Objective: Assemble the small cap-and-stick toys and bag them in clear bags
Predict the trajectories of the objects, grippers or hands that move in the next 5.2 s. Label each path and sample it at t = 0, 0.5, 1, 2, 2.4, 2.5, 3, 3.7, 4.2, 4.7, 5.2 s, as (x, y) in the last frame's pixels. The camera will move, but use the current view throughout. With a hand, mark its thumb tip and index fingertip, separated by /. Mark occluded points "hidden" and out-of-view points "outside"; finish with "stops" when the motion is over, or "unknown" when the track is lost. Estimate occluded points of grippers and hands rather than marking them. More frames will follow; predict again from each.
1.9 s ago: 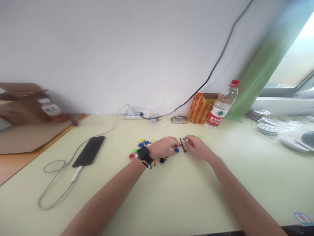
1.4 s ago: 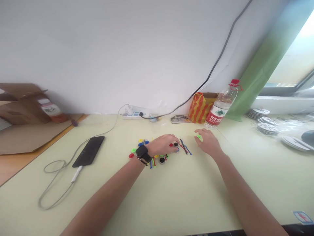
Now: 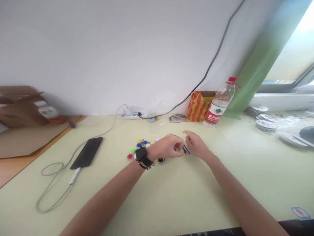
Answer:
green round cap: (176, 145) (171, 156) (169, 154) stops
green plastic stick: (185, 133) (185, 147) stops
yellow round cap: hidden (200, 145) (190, 134) (181, 137) (180, 138) (182, 140) (182, 159) (177, 154) stops
yellow plastic stick: hidden hidden (192, 137) (184, 133) (184, 133) (185, 135) (187, 138) hidden hidden (184, 155) (184, 155)
left hand: (183, 154)/(181, 154) (172, 162)/(175, 160) (181, 143)/(182, 138) (181, 141)/(185, 138) (180, 143)/(183, 142) (180, 144)/(184, 143) (181, 161)/(182, 162) (142, 146)/(142, 138) (148, 148)/(149, 140) (136, 138)/(140, 134) (107, 133)/(124, 130)
right hand: (186, 139)/(182, 134) (201, 149)/(202, 146) (191, 132)/(190, 133) (182, 140)/(184, 139) (182, 141)/(182, 139) (183, 139)/(181, 140) (188, 140)/(188, 140) (182, 146)/(179, 147) (169, 150)/(166, 143) (186, 132)/(181, 132) (207, 128)/(189, 128)

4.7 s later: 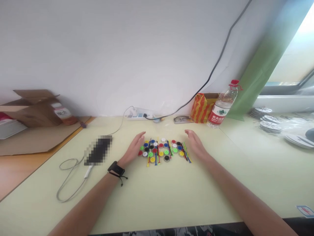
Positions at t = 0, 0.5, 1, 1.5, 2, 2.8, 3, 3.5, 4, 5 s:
green plastic stick: (187, 150) (187, 150) (187, 150) (187, 150) (187, 150) (187, 150) (187, 150) (185, 152) (188, 160) hidden
yellow round cap: (182, 153) (182, 153) (182, 153) (182, 153) (179, 153) (172, 170) (172, 169) (172, 169) (172, 167) (169, 156)
yellow plastic stick: (189, 153) (189, 153) (189, 153) hidden hidden hidden hidden (187, 149) (187, 151) (164, 157)
left hand: (144, 137)/(147, 133) (116, 132)/(131, 130) (120, 130)/(135, 130) (153, 146)/(154, 146) (166, 161)/(168, 157) (175, 177)/(176, 170) (175, 177)/(176, 171) (175, 176)/(176, 172) (174, 173)/(176, 170) (173, 160)/(176, 154)
right hand: (190, 132)/(185, 132) (211, 128)/(193, 128) (195, 131)/(187, 135) (187, 148)/(187, 151) (181, 155)/(181, 156) (191, 155)/(191, 156) (191, 154)/(190, 156) (192, 155)/(195, 156) (188, 156)/(187, 157) (173, 158)/(172, 156)

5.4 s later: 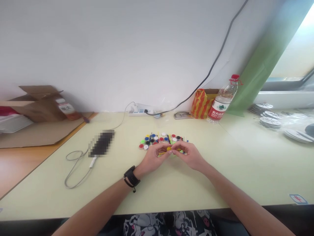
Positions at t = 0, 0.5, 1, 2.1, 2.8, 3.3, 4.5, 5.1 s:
green round cap: (174, 144) (174, 144) (174, 144) (174, 144) (174, 144) (174, 144) (174, 144) (175, 152)
green plastic stick: hidden (173, 155) (174, 146) (179, 152) (175, 154) (178, 155) stops
yellow round cap: (169, 149) (169, 150) (170, 149) (161, 138) (172, 148) hidden (201, 142) (201, 142)
yellow plastic stick: (163, 153) (163, 152) (166, 153) (160, 141) (171, 145) (205, 126) (202, 143) (202, 143)
left hand: (173, 153)/(176, 147) (172, 153)/(173, 150) (170, 149)/(171, 147) (160, 139)/(161, 136) (170, 151)/(169, 147) (173, 155)/(173, 150) (174, 165)/(175, 168) (173, 160)/(177, 150)
right hand: (172, 151)/(172, 151) (172, 152)/(173, 152) (176, 147)/(174, 143) (178, 145)/(179, 146) (175, 149)/(176, 154) (205, 127)/(204, 133) (181, 148)/(174, 145) (184, 152)/(178, 153)

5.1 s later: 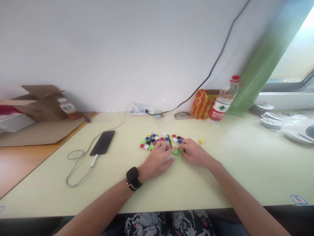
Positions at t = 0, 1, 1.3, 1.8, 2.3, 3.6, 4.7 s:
green round cap: (176, 152) (172, 159) (171, 153) (171, 150) (171, 151) (173, 150) hidden
green plastic stick: (179, 156) (179, 157) (174, 156) (167, 153) (166, 154) (173, 152) hidden
left hand: (174, 159)/(178, 150) (175, 164)/(174, 160) (175, 157)/(174, 152) (175, 155)/(176, 148) (175, 155)/(176, 150) (171, 150)/(170, 145) (173, 151)/(173, 153)
right hand: (185, 152)/(179, 153) (186, 153)/(188, 155) (181, 153)/(183, 155) (176, 151)/(176, 154) (175, 153)/(177, 154) (175, 154)/(174, 153) (198, 140)/(198, 142)

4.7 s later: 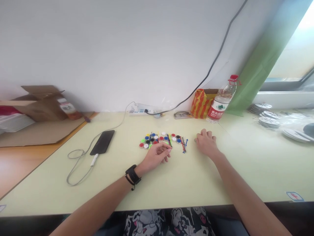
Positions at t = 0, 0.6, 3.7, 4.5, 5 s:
blue round cap: (179, 141) (179, 141) (179, 141) (179, 146) (166, 148)
left hand: (172, 150)/(172, 152) (174, 153)/(173, 154) (187, 215)/(193, 216) (179, 148)/(179, 147) (169, 151)/(169, 149)
right hand: (197, 139)/(197, 141) (193, 139)/(194, 139) (189, 145)/(188, 147) (192, 147)/(193, 148) (192, 144)/(191, 145)

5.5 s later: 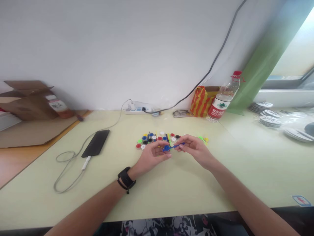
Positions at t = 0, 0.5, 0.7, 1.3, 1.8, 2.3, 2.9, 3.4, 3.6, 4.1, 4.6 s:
blue plastic stick: (175, 146) (171, 150) (172, 149) (162, 150) (162, 154) (162, 153) (168, 152) (169, 147) (169, 148) (172, 156) (194, 137)
left hand: (171, 156)/(170, 146) (169, 152)/(170, 149) (171, 156)/(171, 149) (170, 153)/(171, 149) (171, 155)/(170, 152) (170, 154)/(170, 151) (167, 150)/(166, 145) (168, 152)/(168, 146) (169, 153)/(168, 148) (171, 154)/(170, 150) (168, 150)/(167, 152)
right hand: (180, 146)/(178, 145) (175, 150)/(175, 150) (176, 150)/(175, 149) (174, 153)/(173, 154) (173, 153)/(173, 154) (174, 150)/(174, 151) (174, 151)/(172, 137) (173, 150)/(177, 156) (172, 152)/(174, 156) (172, 153)/(177, 159) (196, 142)/(199, 147)

